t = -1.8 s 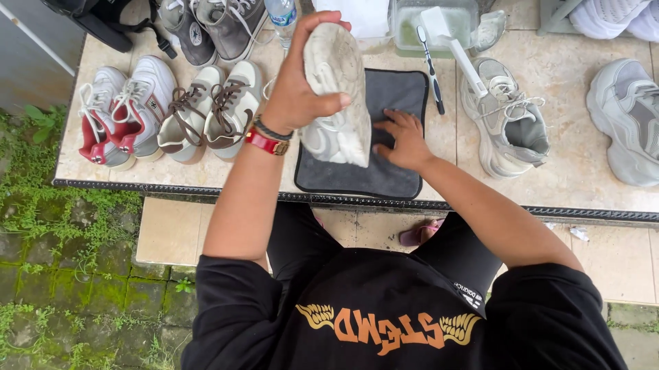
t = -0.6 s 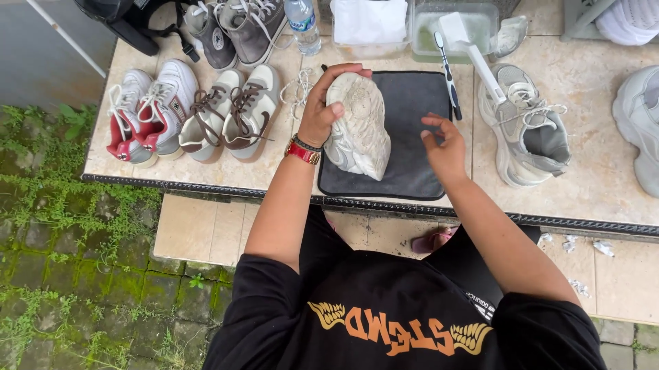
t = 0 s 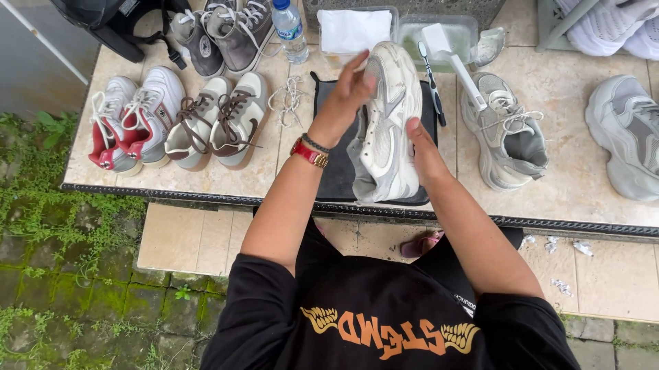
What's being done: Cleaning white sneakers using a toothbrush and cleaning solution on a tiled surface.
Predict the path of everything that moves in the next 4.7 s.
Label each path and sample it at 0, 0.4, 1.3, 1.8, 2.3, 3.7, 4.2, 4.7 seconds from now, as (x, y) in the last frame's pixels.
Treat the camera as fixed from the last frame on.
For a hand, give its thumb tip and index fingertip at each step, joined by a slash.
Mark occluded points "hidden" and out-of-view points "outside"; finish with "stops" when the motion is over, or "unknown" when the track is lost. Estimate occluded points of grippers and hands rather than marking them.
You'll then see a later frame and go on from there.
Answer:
white and grey unlaced sneaker: (387, 123) (378, 133) (384, 134) (383, 133) (380, 134) (366, 134) stops
light blue and black toothbrush: (432, 83) (432, 83) (430, 67) (440, 63) (432, 131) (402, 143) (390, 144) (389, 154)
left hand: (374, 82)/(369, 52) (389, 119)/(358, 84) (392, 130)/(395, 105) (391, 125)/(397, 117) (405, 164)/(395, 156) (372, 157)/(370, 118) (370, 152)/(365, 118) (368, 150)/(365, 116)
right hand: (414, 120)/(406, 115) (397, 124)/(395, 118) (440, 91)/(446, 86) (441, 105)/(445, 95) (432, 156)/(441, 154) (413, 169)/(413, 150) (406, 170)/(403, 150) (406, 181)/(402, 162)

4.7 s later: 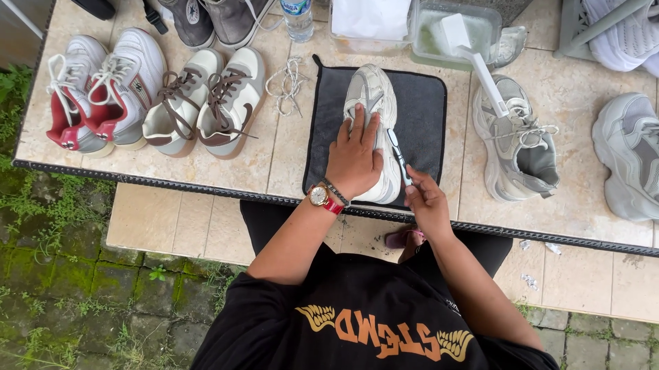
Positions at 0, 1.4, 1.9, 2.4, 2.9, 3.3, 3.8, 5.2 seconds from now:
light blue and black toothbrush: (399, 161) (401, 120) (400, 105) (405, 115) (405, 171) (409, 183) (408, 190) (406, 179)
right hand: (411, 187)/(409, 167) (410, 150)/(410, 128) (412, 136)/(409, 115) (414, 145)/(413, 123) (415, 197)/(412, 175) (422, 211)/(418, 189) (418, 220)/(416, 199) (415, 210)/(415, 190)

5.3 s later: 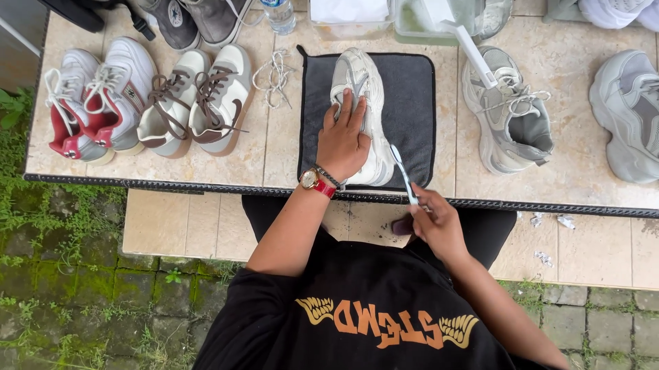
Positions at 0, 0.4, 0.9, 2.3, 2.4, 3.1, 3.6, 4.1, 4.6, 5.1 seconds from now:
white and grey unlaced sneaker: (361, 116) (361, 116) (363, 116) (360, 109) (356, 96) (351, 93) stops
light blue and black toothbrush: (406, 178) (393, 141) (398, 160) (409, 171) (406, 158) (400, 156) (400, 157) (400, 155) (407, 156) (405, 149)
left hand: (360, 136)/(363, 100) (359, 137)/(362, 100) (361, 136)/(364, 99) (377, 170)/(375, 127) (379, 157)/(375, 116) (371, 136)/(371, 105) stops
right hand: (414, 209)/(413, 187) (406, 176)/(402, 156) (410, 192)/(407, 171) (417, 203)/(416, 177) (414, 193)/(415, 166) (407, 187)/(405, 160) (408, 189)/(405, 162) (407, 186)/(405, 159) (411, 189)/(411, 162) (411, 181)/(409, 154)

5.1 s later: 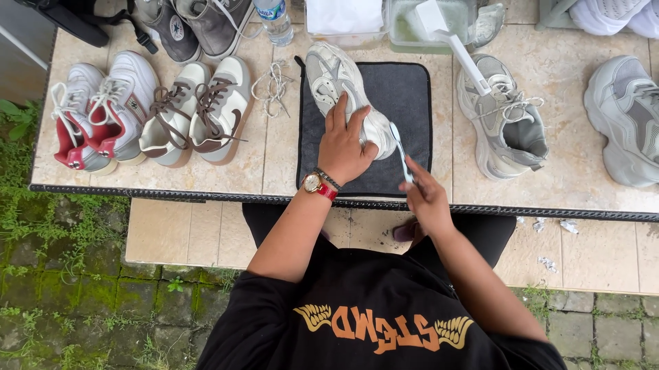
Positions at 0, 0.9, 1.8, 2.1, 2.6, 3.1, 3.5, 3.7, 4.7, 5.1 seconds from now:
white and grey unlaced sneaker: (347, 101) (349, 101) (352, 103) (376, 111) (383, 116) (377, 109) (381, 116) (380, 113) (414, 106) (420, 103)
light blue and black toothbrush: (402, 155) (393, 131) (398, 180) (423, 152) (435, 141) (427, 159) (436, 150) (438, 154) (450, 105) (466, 106)
left hand: (367, 145)/(366, 109) (367, 146)/(366, 108) (356, 166)/(372, 132) (385, 137)/(380, 108) (398, 141)/(394, 112) (392, 131)/(384, 104) (399, 148)/(398, 122) (400, 143)/(397, 117) (413, 106)/(402, 74) (420, 108)/(406, 80)
right hand: (409, 187)/(406, 161) (410, 161)/(403, 136) (402, 207)/(405, 182) (422, 192)/(429, 159) (431, 184)/(440, 151) (425, 197)/(432, 164) (438, 192)/(444, 158) (438, 193)/(446, 160) (451, 148)/(458, 119) (481, 146)/(481, 116)

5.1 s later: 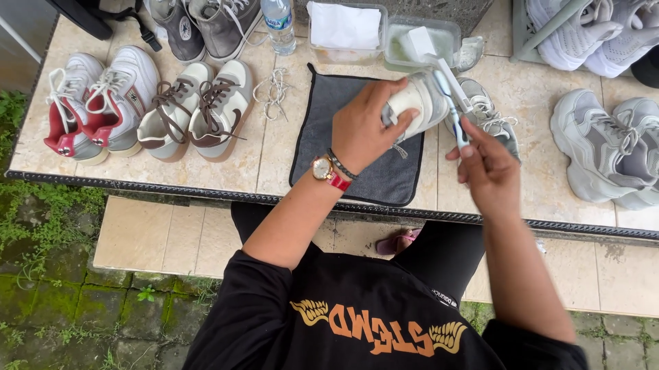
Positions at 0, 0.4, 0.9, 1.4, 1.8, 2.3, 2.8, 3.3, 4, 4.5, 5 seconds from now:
white and grey unlaced sneaker: (414, 106) (409, 95) (414, 104) (406, 94) (393, 95) (387, 96) (377, 94) (384, 94) (370, 89) (362, 87) (354, 86)
light blue and black toothbrush: (453, 112) (457, 110) (443, 93) (449, 105) (435, 97) (430, 106) (420, 107) (410, 87) (402, 103) (387, 124) (383, 129)
left hand: (413, 110)/(402, 84) (406, 102)/(390, 90) (418, 107)/(405, 89) (403, 93)/(386, 82) (390, 87)/(373, 78) (385, 86)/(369, 77) (373, 76)/(361, 61) (378, 76)/(365, 64) (362, 68)/(348, 60) (350, 65)/(337, 60) (338, 64)/(327, 57)
right hand: (466, 149)/(466, 121) (484, 137)/(473, 115) (470, 123)/(460, 100) (472, 137)/(464, 115) (460, 129)/(451, 107) (449, 138)/(446, 113) (437, 137)/(434, 112) (423, 125)/(422, 100) (406, 135)/(408, 111) (392, 147)/(393, 126) (387, 153)/(391, 129)

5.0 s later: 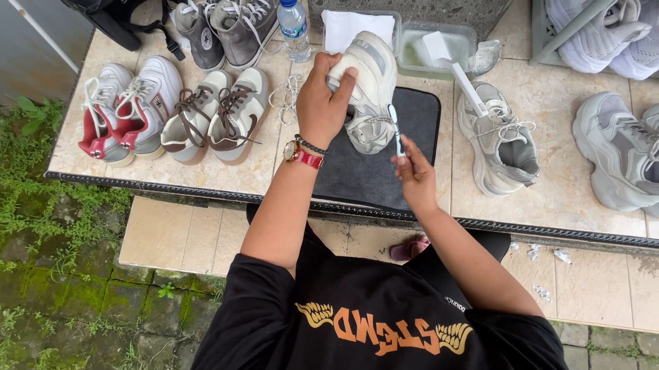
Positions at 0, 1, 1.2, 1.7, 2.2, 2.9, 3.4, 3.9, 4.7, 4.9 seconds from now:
white and grey unlaced sneaker: (368, 91) (373, 95) (370, 93) (371, 93) (373, 93) (375, 96) (381, 102) (387, 104) (361, 115) (363, 119)
light blue and black toothbrush: (396, 134) (401, 130) (398, 103) (397, 111) (396, 124) (405, 97) (415, 89) (416, 91) (397, 132) (402, 124)
left hand: (352, 71)/(342, 64) (375, 92)/(353, 65) (368, 89)/(348, 65) (369, 86)/(353, 60) (370, 86)/(354, 61) (374, 95)/(357, 69) (382, 102)/(367, 76) (387, 104)/(371, 80) (355, 100)/(341, 77) (356, 103)/(344, 79)
right hand: (400, 158)/(405, 134) (402, 155)/(408, 133) (400, 135)/(404, 112) (397, 143)/(402, 120) (397, 148)/(401, 128) (405, 132)/(411, 108) (418, 124)/(424, 100) (427, 124)/(430, 100) (405, 155)/(407, 136) (405, 152)/(409, 131)

